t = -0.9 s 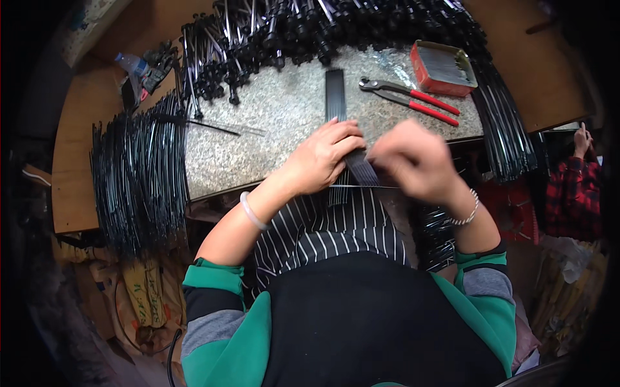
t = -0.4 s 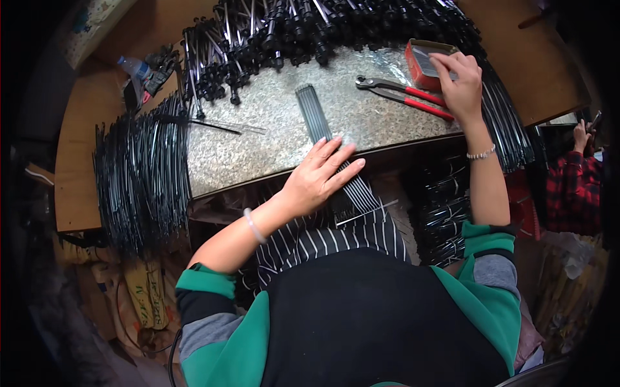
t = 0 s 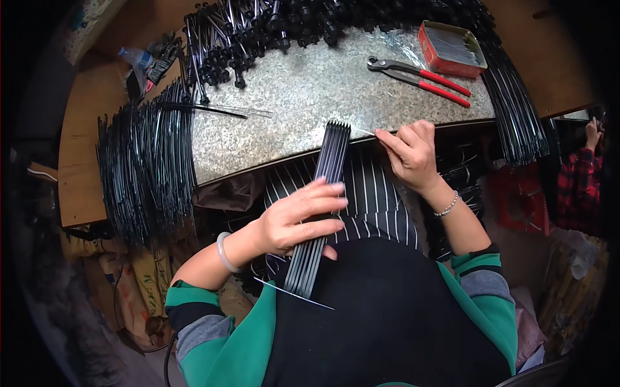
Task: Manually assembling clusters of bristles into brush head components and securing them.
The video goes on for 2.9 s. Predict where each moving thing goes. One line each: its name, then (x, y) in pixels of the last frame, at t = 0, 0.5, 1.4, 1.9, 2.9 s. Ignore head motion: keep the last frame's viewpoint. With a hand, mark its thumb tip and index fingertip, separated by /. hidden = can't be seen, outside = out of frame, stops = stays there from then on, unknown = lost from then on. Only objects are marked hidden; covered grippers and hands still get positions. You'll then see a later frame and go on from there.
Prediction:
bundle of black metal ribs: (319, 208) (305, 199) (303, 204) (302, 206) (385, 134)
thin silver wire: (294, 294) (269, 278) (266, 282) (262, 281) (376, 84)
thin silver wire: (368, 133) (364, 131) (354, 135) (351, 135) hidden
left hand: (331, 259)/(344, 221) (314, 240)/(321, 200) (310, 251)/(321, 210) (311, 250)/(322, 210) (376, 188)/(384, 127)
right hand: (384, 142)/(380, 135) (381, 140)/(373, 129) (377, 146)/(362, 135) (379, 148)/(363, 137) (362, 189)/(349, 162)

